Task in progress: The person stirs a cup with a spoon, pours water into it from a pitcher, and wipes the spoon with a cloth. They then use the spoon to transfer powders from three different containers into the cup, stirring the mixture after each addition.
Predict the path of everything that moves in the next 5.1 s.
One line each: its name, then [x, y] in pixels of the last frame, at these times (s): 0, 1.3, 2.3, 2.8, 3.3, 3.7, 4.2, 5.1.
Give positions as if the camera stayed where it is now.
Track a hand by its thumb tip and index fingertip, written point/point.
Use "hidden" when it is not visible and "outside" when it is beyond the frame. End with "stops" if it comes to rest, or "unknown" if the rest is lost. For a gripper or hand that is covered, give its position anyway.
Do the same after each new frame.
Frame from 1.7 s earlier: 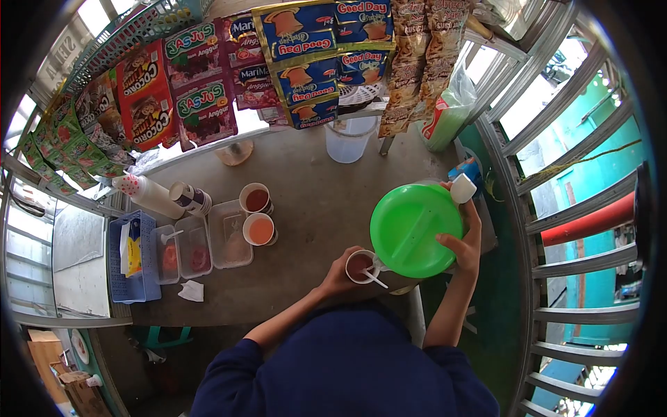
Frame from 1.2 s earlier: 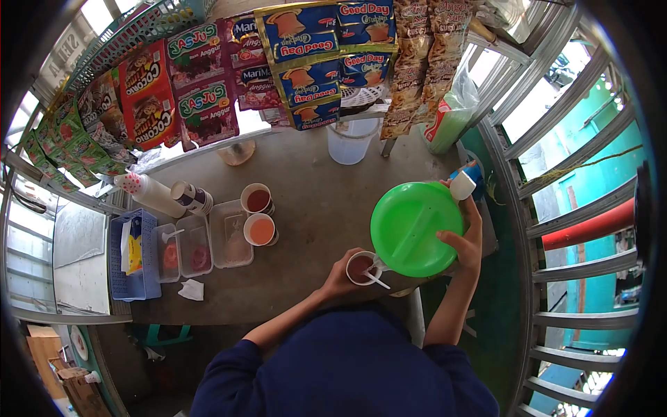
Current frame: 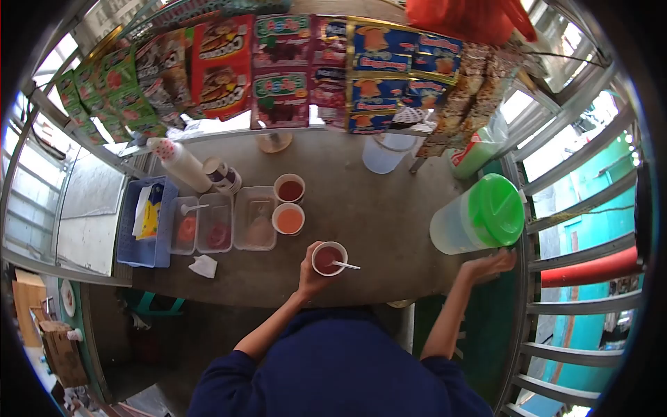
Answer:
paper cup of dark red drink: [329, 260] [294, 252] stops
white plastic spoon: [345, 265] [291, 257] [292, 259] [289, 255] [289, 256] [293, 258] [290, 253] [294, 257]
left hand: [343, 269]/[326, 243] [307, 260]/[285, 240] stops
right hand: [497, 242]/[507, 244] [295, 262]/[294, 262] stops

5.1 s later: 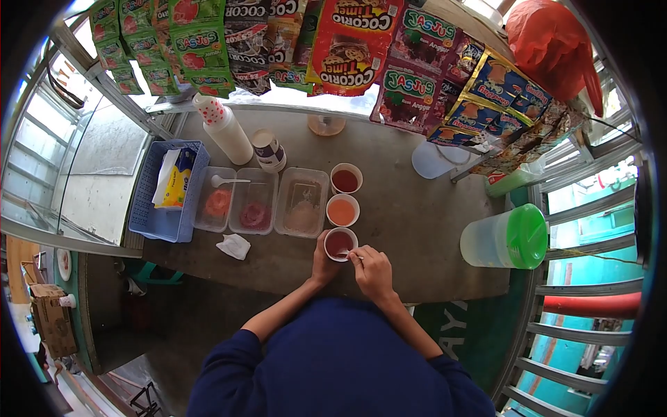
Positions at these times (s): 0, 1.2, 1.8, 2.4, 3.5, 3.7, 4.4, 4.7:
white plastic spoon: [349, 252] [346, 250] [345, 246] [350, 254] [309, 260] [284, 255] [255, 267] [257, 270]
crumpled white tissue: [233, 246] [233, 246] [233, 246] [233, 246] [290, 274] [260, 265] [228, 266] [224, 269]
left hand: [351, 252]/[331, 230] [351, 254]/[331, 230] [348, 258]/[327, 233] [220, 239]/[207, 233] [288, 267]/[288, 259] [262, 275]/[262, 250] [242, 262]/[246, 256] [242, 265]/[246, 258]
right hand: [352, 256]/[351, 254] [350, 256]/[349, 255] [350, 255]/[348, 253] [362, 254]/[358, 258] [348, 259]/[336, 263] [317, 254]/[305, 258] [283, 267]/[273, 272] [286, 271]/[277, 275]

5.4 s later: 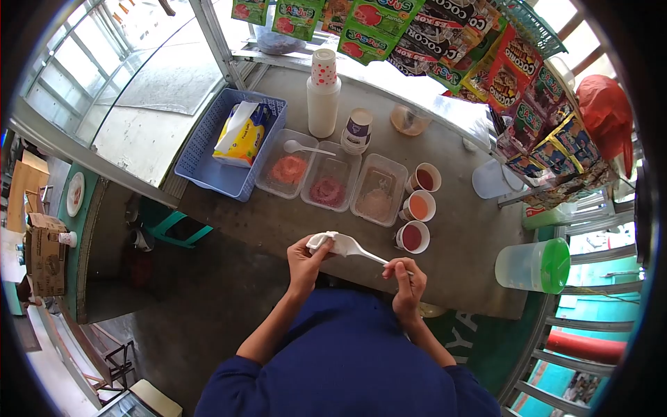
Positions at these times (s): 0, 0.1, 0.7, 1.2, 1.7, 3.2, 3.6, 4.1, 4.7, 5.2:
white plastic spoon: [365, 253] [386, 259] [389, 262] [391, 258] [433, 225] [350, 147] [351, 139] stops
crumpled white tissue: [324, 242] [306, 232] [282, 227] [282, 221] stops
left hand: [326, 239]/[328, 235] [308, 231]/[310, 226] [269, 218]/[274, 213] [251, 260]/[278, 258] [279, 215]/[286, 227] [301, 203]/[301, 206] [311, 197]/[312, 200] [361, 183]/[356, 174] [376, 172]/[366, 159] [379, 171]/[367, 155]
right hand: [402, 262]/[391, 268] [426, 261]/[412, 267] [436, 255]/[420, 262] [441, 251]/[425, 258] [468, 246]/[455, 244] [367, 162]/[355, 161] [368, 142]/[373, 131] [354, 124]/[370, 104] [365, 126]/[383, 109] [362, 131]/[379, 113]

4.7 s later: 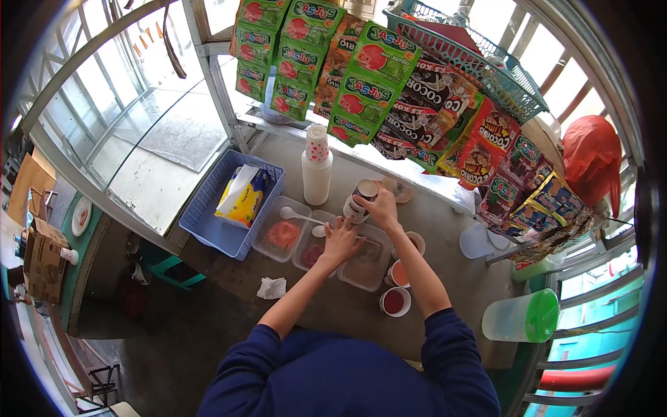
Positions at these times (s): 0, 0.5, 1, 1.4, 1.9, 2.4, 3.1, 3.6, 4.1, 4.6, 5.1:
stack of purple paper cups: [360, 202] [358, 204] [360, 205] [361, 203] [365, 197] [362, 221] [365, 196] [360, 198] [357, 197] [364, 207] [377, 206]
single purple paper cup: hidden hidden hidden hidden [380, 191] [381, 204] [430, 245] [426, 253] [423, 259] [431, 262] [440, 259]
left hand: [363, 241]/[355, 228] [366, 239]/[356, 224] [368, 242]/[358, 222] [366, 240]/[358, 221] [345, 202]/[348, 199] [347, 211]/[357, 210] [352, 182]/[353, 189] [349, 184]/[348, 192] [344, 183]/[346, 190] [349, 188]/[350, 192] [365, 194]/[361, 190]
right hand: [354, 198]/[372, 181] [351, 204]/[368, 184] [354, 203]/[372, 186] [356, 202]/[373, 184] [374, 193]/[386, 178] [367, 209]/[380, 183] [452, 234]/[423, 219] [434, 247]/[414, 231] [446, 245]/[409, 235] [452, 247]/[419, 237] [459, 247]/[431, 237]

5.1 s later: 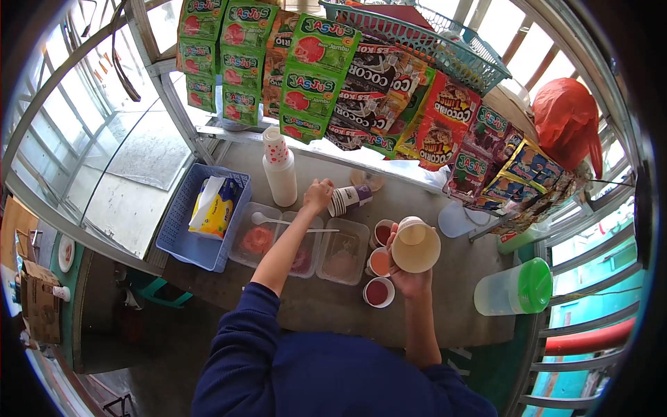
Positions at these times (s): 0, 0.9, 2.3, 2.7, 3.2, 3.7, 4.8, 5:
stack of purple paper cups: [348, 198] [325, 198] stops
single purple paper cup: [415, 245] [425, 251] [263, 302] [222, 264] [228, 283] [238, 274] [238, 266] [238, 264]
white plastic spoon: [271, 220] [271, 220] [271, 220] [271, 220] [271, 220] [260, 218] [280, 227] [267, 240]
left hand: [334, 188]/[330, 184] [333, 209]/[325, 178] [282, 312]/[253, 290] [235, 280]/[209, 247] [237, 299]/[216, 263] [245, 291]/[232, 257] [247, 280]/[230, 250] [246, 278]/[229, 248]
right hand: [433, 230]/[402, 223] [441, 240]/[417, 231] [319, 306]/[313, 314] [287, 264]/[297, 244] [279, 228]/[285, 212] [261, 218]/[263, 214] [297, 220]/[292, 223] [285, 228]/[281, 231]

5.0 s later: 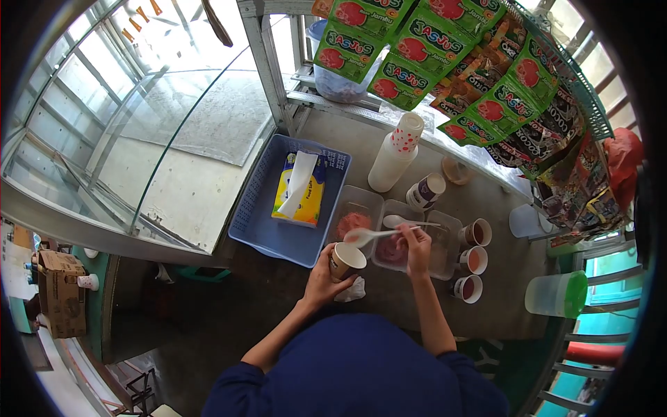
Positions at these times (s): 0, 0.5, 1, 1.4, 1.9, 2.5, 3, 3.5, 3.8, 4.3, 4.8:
white plastic spoon: [377, 234] [382, 225] [383, 221] [381, 224] [384, 224] [383, 225] [370, 248] [384, 223] [381, 225] [380, 226] [381, 233]

